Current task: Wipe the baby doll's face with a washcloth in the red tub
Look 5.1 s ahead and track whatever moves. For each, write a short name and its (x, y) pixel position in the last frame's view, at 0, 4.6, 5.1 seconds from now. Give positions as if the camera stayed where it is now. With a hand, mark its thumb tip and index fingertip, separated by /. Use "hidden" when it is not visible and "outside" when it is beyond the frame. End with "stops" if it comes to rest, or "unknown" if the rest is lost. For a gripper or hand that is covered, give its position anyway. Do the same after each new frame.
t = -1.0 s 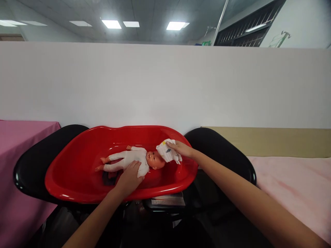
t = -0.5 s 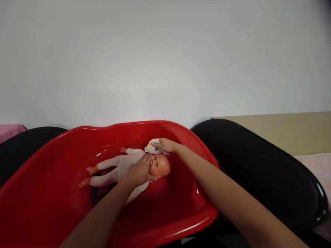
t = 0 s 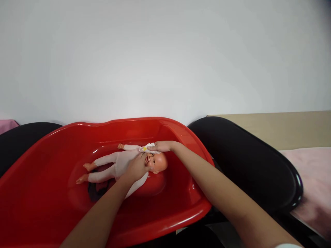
white patterned washcloth: (149, 148) (157, 150) (155, 151)
right hand: (144, 151)/(152, 154) (149, 147)/(155, 150) (146, 150)/(152, 154)

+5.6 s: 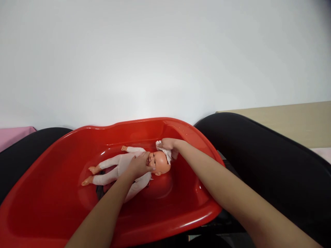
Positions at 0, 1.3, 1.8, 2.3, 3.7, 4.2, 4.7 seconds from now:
white patterned washcloth: (165, 149) (156, 149) (167, 153) (176, 170) (155, 142) (166, 153) hidden
right hand: (156, 147)/(161, 152) (148, 151)/(154, 155) (154, 149)/(162, 153) (164, 165)/(173, 163) (155, 146)/(158, 148) (154, 144)/(163, 152) unknown

